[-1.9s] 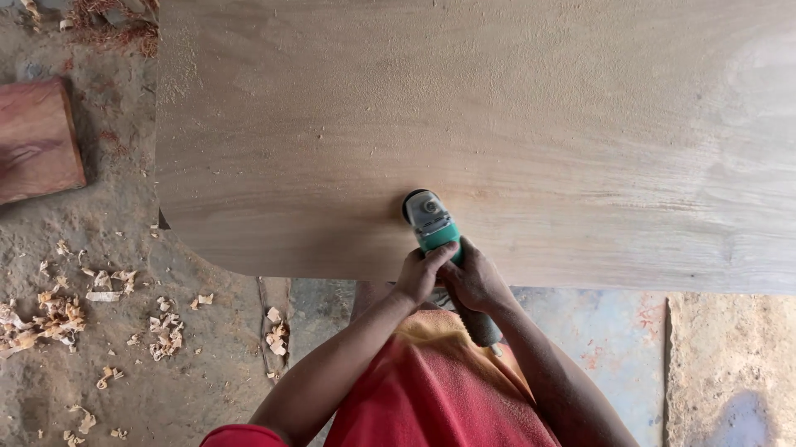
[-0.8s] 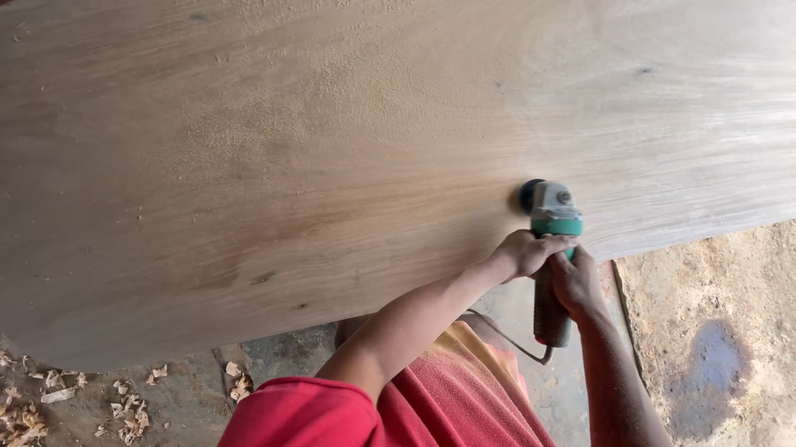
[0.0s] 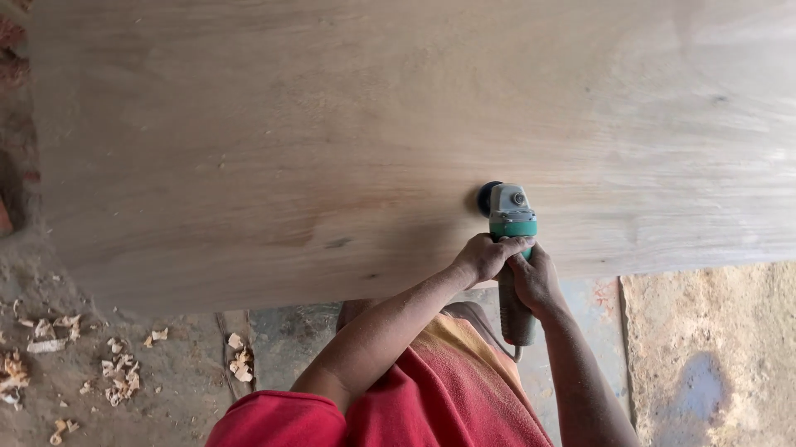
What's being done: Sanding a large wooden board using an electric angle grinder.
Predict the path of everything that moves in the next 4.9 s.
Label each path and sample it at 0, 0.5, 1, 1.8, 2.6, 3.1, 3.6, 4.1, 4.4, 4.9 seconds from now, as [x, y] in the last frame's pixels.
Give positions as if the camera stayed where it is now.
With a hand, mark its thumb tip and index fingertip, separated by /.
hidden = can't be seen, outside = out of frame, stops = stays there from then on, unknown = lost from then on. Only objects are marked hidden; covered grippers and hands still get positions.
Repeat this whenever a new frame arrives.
green electric angle grinder: [514, 252] [412, 260] [418, 255] [557, 258] [608, 272] [550, 262] [393, 253] [433, 250] [486, 252] [596, 254]
left hand: [529, 241]/[519, 254] [417, 250]/[423, 261] [420, 241]/[427, 250] [576, 249]/[560, 263] [632, 261]/[610, 273] [568, 252]/[553, 265] [397, 240]/[402, 249] [437, 235]/[443, 242] [494, 238]/[493, 247] [619, 240]/[603, 253]
right hand: [508, 245]/[507, 242] [405, 259]/[411, 252] [407, 254]/[416, 245] [554, 253]/[552, 252] [603, 269]/[597, 266] [551, 256]/[544, 253] [387, 249]/[393, 239] [422, 248]/[430, 239] [478, 246]/[485, 240] [589, 247]/[586, 244]

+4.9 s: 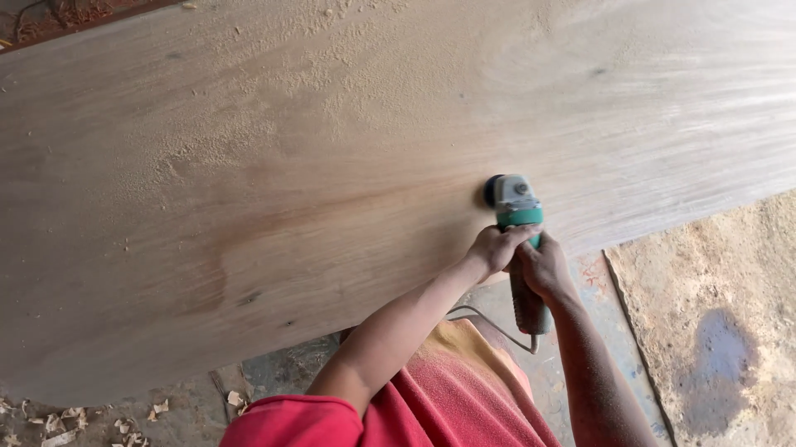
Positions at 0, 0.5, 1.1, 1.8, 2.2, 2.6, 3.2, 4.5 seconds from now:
green electric angle grinder: [522, 245] [501, 256] [542, 259] [527, 284] [493, 297] [366, 319] [416, 317] [448, 344]
left hand: [536, 229]/[530, 242] [508, 238]/[505, 244] [560, 246]/[548, 262] [540, 274]/[528, 289] [505, 289]/[497, 298] [366, 311]/[378, 312] [416, 308]/[424, 315] [455, 340]/[451, 347]
right hand: [514, 239]/[515, 236] [496, 248]/[499, 242] [540, 246]/[537, 248] [524, 278]/[520, 281] [490, 292]/[487, 285] [358, 322]/[369, 305] [411, 317]/[416, 306] [444, 341]/[446, 338]

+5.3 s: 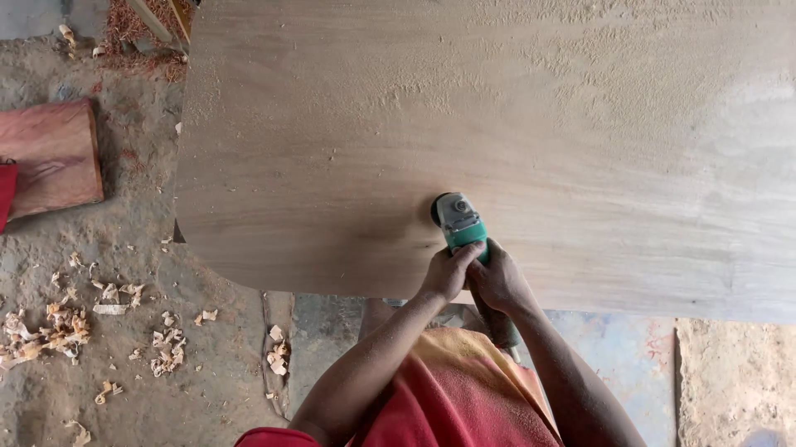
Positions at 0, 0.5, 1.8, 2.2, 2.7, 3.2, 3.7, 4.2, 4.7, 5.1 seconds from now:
green electric angle grinder: [474, 260] [575, 276] [481, 241] [492, 246] [592, 267] [691, 278] [632, 259] [516, 232] [487, 236] [546, 246]
left hand: [477, 245]/[478, 257] [587, 261]/[576, 275] [493, 229]/[489, 244] [500, 229]/[497, 247] [609, 252]/[592, 270] [730, 270]/[685, 282] [664, 249]/[625, 269] [530, 215]/[519, 236] [493, 215]/[489, 238] [564, 229]/[547, 253]
right hand: [463, 256]/[472, 249] [571, 270]/[571, 264] [477, 236]/[479, 231] [486, 242]/[490, 236] [583, 261]/[584, 259] [697, 265]/[683, 266] [633, 251]/[624, 251] [510, 224]/[510, 225] [481, 231]/[484, 225] [539, 238]/[539, 240]

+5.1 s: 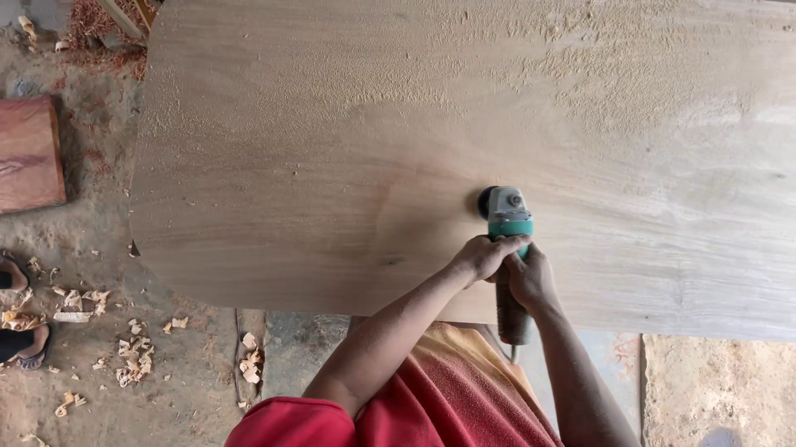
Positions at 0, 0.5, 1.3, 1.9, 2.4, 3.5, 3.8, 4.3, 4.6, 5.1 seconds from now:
green electric angle grinder: [511, 255] [476, 252] [646, 278] [579, 254] [450, 235] [598, 256] [651, 263] [633, 251] [583, 239] [509, 227]
left hand: [528, 239]/[512, 261] [483, 234]/[479, 248] [678, 270]/[635, 286] [602, 238]/[579, 258] [458, 216]/[452, 241] [619, 238]/[596, 259] [672, 252]/[625, 269] [430, 273]/[420, 275] [299, 277]/[299, 295] [228, 312]/[227, 311]
right hand: [504, 247]/[505, 248] [468, 247]/[473, 240] [649, 263]/[636, 263] [577, 242]/[569, 241] [444, 229]/[447, 226] [593, 245]/[588, 247] [658, 243]/[641, 252] [640, 224]/[623, 238] [586, 211]/[577, 224] [501, 207]/[501, 220]

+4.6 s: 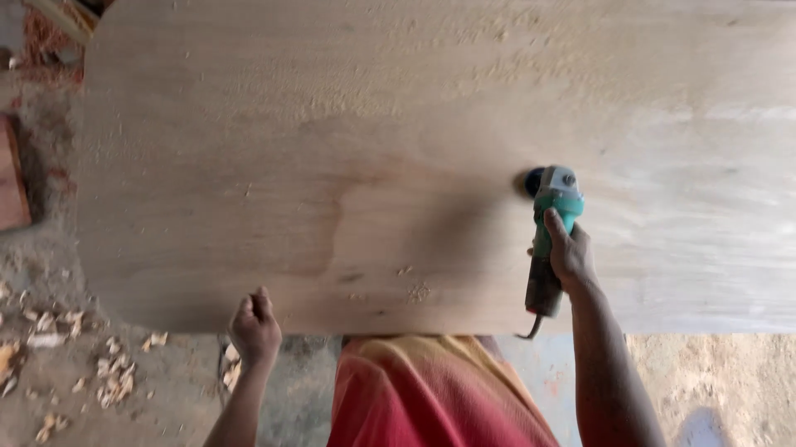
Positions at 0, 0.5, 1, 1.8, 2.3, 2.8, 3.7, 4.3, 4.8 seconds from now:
green electric angle grinder: [552, 236] [475, 228] [381, 233] [512, 226] [625, 249] [559, 255] [633, 241] [481, 206] [382, 213]
left hand: [266, 289]/[268, 307] [194, 329]/[194, 327] [277, 291]/[279, 291] [526, 212]/[508, 218] [659, 239]/[616, 248] [581, 244]/[552, 248] [671, 223]/[627, 235] [493, 184]/[481, 203] [384, 193]/[388, 206]
right hand: [553, 207]/[546, 220] [465, 209]/[468, 220] [362, 218]/[377, 223] [504, 208]/[505, 220] [633, 229]/[617, 239] [558, 238]/[553, 243] [643, 220]/[625, 228] [475, 190]/[472, 196] [373, 208]/[381, 201]

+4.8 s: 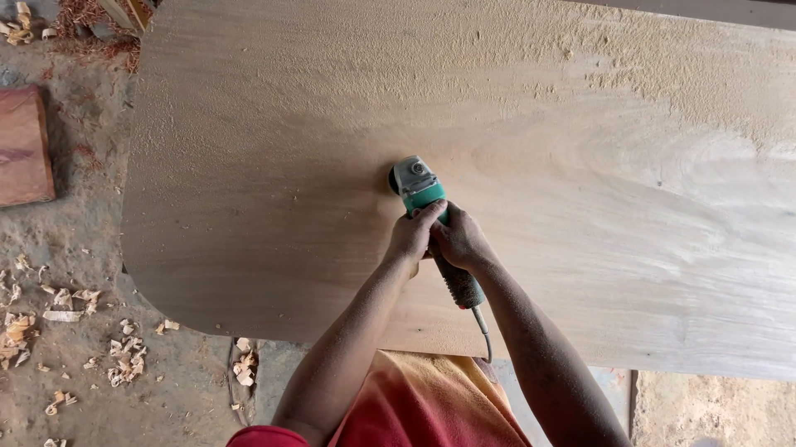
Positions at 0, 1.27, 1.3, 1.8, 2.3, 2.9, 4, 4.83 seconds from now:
green electric angle grinder: [435, 223] [669, 275] [666, 273] [523, 247] [449, 240] [443, 225] [673, 267] [596, 236]
left hand: [441, 204]/[438, 215] [705, 271]/[661, 271] [703, 271]/[657, 270] [543, 233]/[526, 246] [455, 220]/[451, 229] [455, 208]/[445, 217] [708, 256]/[659, 262] [622, 222]/[585, 238]
right hand: [428, 218]/[433, 210] [679, 256]/[660, 262] [679, 254]/[660, 262] [520, 238]/[517, 233] [441, 233]/[449, 226] [436, 217]/[441, 211] [682, 248]/[663, 254] [594, 225]/[585, 229]

